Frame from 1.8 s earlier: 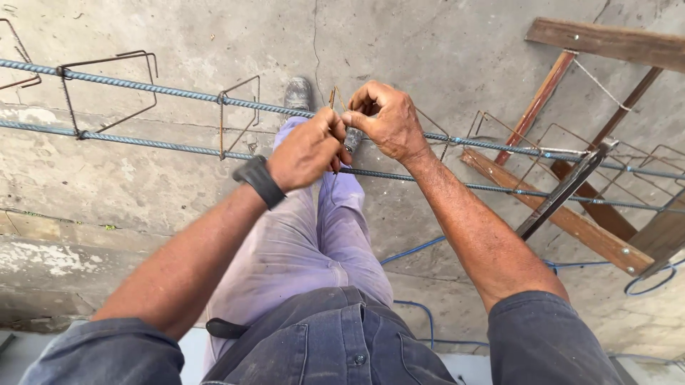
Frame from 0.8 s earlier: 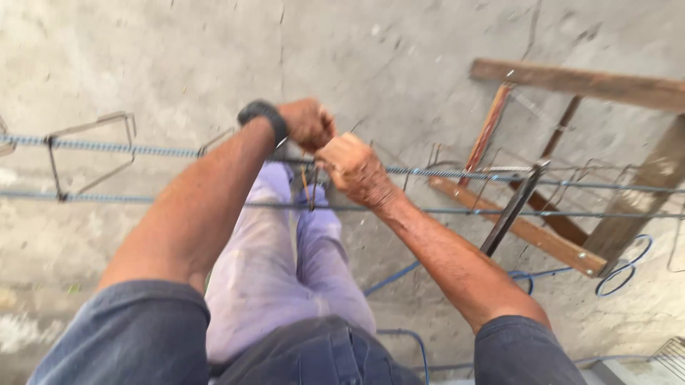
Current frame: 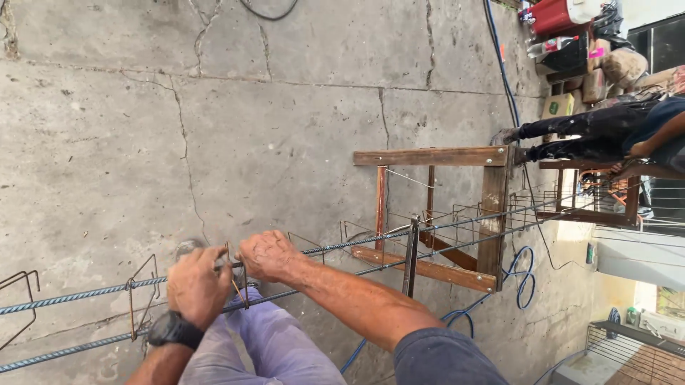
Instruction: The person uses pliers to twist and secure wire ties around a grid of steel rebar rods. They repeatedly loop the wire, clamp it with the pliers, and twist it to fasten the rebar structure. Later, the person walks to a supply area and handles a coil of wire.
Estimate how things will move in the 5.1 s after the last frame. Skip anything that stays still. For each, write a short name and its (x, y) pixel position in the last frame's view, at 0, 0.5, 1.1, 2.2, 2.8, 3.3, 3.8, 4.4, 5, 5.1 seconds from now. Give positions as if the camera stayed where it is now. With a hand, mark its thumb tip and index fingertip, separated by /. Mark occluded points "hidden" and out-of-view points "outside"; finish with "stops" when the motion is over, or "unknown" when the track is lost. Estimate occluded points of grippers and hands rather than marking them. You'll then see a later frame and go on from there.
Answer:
long steel tying pliers: (411, 256) (411, 256) (411, 256) (365, 236) (304, 207) (269, 214) (261, 214) (296, 210) (290, 211) (290, 212)
left hand: (228, 263)/(224, 251) (247, 269)/(233, 255) (247, 255)/(243, 253) (261, 257)/(244, 246) (254, 250)/(253, 241) (258, 251)/(257, 249) (260, 248)/(249, 259) (264, 234)/(255, 266) (308, 226)/(258, 208) (309, 225)/(276, 212)
right hand: (237, 256)/(251, 255) (245, 260)/(254, 271) (385, 235)/(380, 235) (376, 252)/(374, 263) (331, 191)/(299, 202) (290, 179)/(266, 189) (281, 167)/(272, 181) (316, 186)/(329, 184) (320, 194)/(322, 184) (326, 200)/(326, 187)

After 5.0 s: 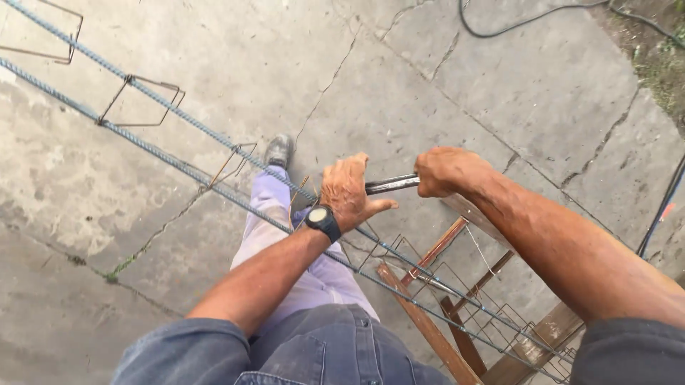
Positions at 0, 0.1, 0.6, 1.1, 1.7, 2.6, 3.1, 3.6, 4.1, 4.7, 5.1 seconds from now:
long steel tying pliers: (390, 184) (388, 185) (386, 167) (384, 171) (398, 189) (387, 194) (386, 188) (420, 265) (450, 330) (477, 328) (478, 338)
thin piece of tie wire: hidden hidden hidden hidden hidden hidden hidden hidden (393, 240) (409, 315) (389, 340)
left hand: (392, 207)/(368, 161) (390, 208)/(376, 176) (382, 197)/(373, 194) (380, 181)/(372, 171) (385, 200)/(375, 188) (365, 209)/(366, 196) (362, 216)/(357, 203) (417, 215)/(402, 229) (385, 246)/(386, 255) (401, 324)/(394, 336) (392, 347)/(380, 355)
right hand: (424, 189)/(430, 184) (425, 198)/(432, 189) (417, 147)/(415, 144) (430, 178)/(423, 171) (433, 215)/(446, 198) (418, 207)/(439, 210) (436, 174)/(438, 179) (436, 288)/(431, 273) (439, 362)/(432, 359) (447, 349)/(455, 355) (429, 361)/(416, 342)

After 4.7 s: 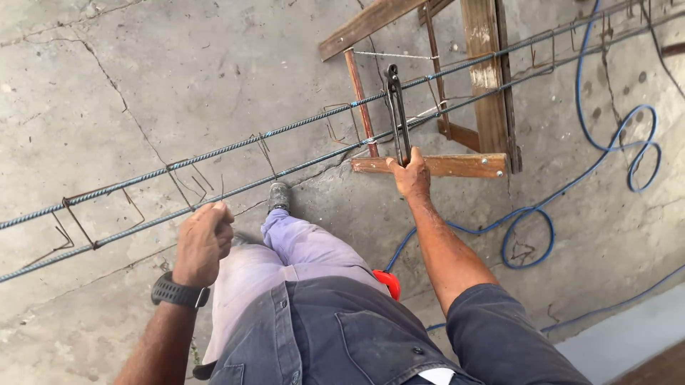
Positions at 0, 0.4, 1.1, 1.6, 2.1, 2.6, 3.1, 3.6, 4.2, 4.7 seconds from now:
thin piece of tie wire: (223, 190) (222, 229) (221, 301) (167, 363) outside outside (187, 339) (189, 287) (171, 238) hidden
left hand: (223, 205)/(234, 221) (250, 229)/(257, 245) (215, 304)/(223, 330) (167, 369)/outside outside outside (188, 342)/(195, 374) (204, 306)/(217, 305) (181, 248)/(191, 250) (218, 194)/(212, 202)
right hand: (389, 163)/(405, 158) (289, 203)/(283, 199) (213, 282)/(219, 287) (155, 340)/(168, 345) (132, 355)/(142, 362) outside (174, 315)/(183, 316) (171, 200)/(183, 196) (166, 202)/(190, 202) (169, 184)/(205, 199)

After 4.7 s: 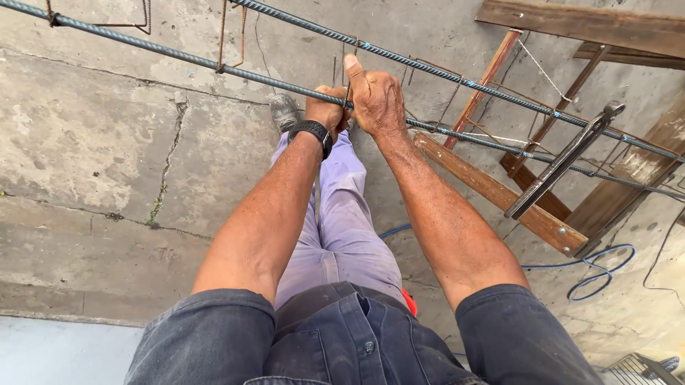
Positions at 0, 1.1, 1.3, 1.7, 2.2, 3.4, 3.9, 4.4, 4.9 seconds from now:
thin piece of tie wire: hidden hidden hidden (326, 88) (350, 86) (350, 111) (348, 104) stops
left hand: (350, 96)/(340, 101) (347, 88)/(335, 97) (302, 105)/(310, 110) (320, 100)/(329, 104) (344, 110)/(349, 102) (349, 111)/(334, 112) (344, 102)/(332, 112) (350, 104)/(343, 95) (342, 102)/(336, 112)
right hand: (349, 58)/(368, 103) (372, 39)/(394, 60) (384, 25)/(387, 31) (334, 71)/(350, 68) (365, 63)/(365, 62) (351, 111)/(352, 110) (353, 99)/(354, 119) (345, 80)/(356, 87) (344, 122)/(343, 112)

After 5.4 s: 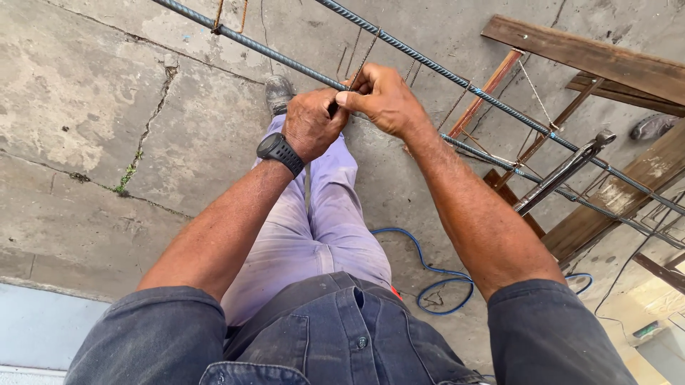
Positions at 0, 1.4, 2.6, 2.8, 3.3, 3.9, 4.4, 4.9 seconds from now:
left hand: (346, 101)/(334, 112) (339, 94)/(335, 93) (332, 88)/(344, 91) (333, 87)/(344, 100) (343, 96)/(341, 103) (335, 94)/(321, 100) (350, 98)/(332, 100) (374, 57)/(355, 53)
right hand: (338, 98)/(354, 95) (342, 91)/(353, 91) (339, 86)/(353, 91) (340, 83)/(356, 87) (341, 85)/(355, 90) (337, 87)/(354, 97) (357, 96)/(378, 79) (506, 199)/(510, 205)

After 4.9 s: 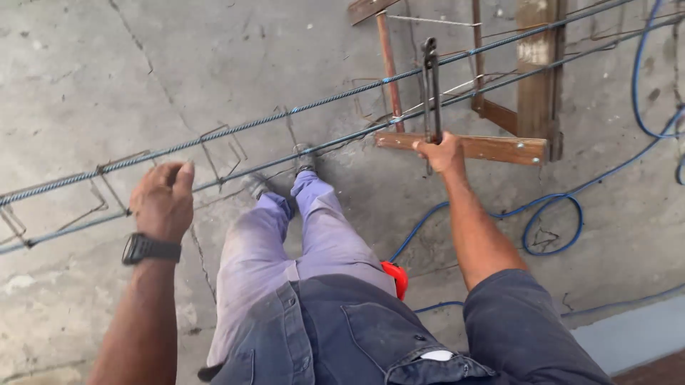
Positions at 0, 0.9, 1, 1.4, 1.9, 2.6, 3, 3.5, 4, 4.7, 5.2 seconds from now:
long steel tying pliers: (432, 96) (212, 263) (207, 262) (198, 271) (195, 272) (203, 262) (206, 250) (199, 247) (188, 252) (179, 251) (202, 236)
left hand: (188, 165)/(184, 170) (222, 177)/(221, 184) (224, 177)/(219, 185) (226, 176)/(224, 178) (225, 171)/(219, 183) (225, 173)/(220, 182) (251, 235)/(246, 239) (259, 236)/(244, 238) (236, 240)/(225, 246) (227, 244)/(222, 251) (256, 222)/(243, 234)
right hand: (418, 144)/(428, 144) (260, 290)/(257, 275) (253, 291)/(251, 275) (243, 287)/(235, 274) (240, 289)/(228, 278) (229, 292)/(226, 280) (235, 285)/(239, 288) (217, 291)/(230, 283) (212, 294)/(219, 296) (218, 297)/(217, 306) (232, 279)/(242, 282)

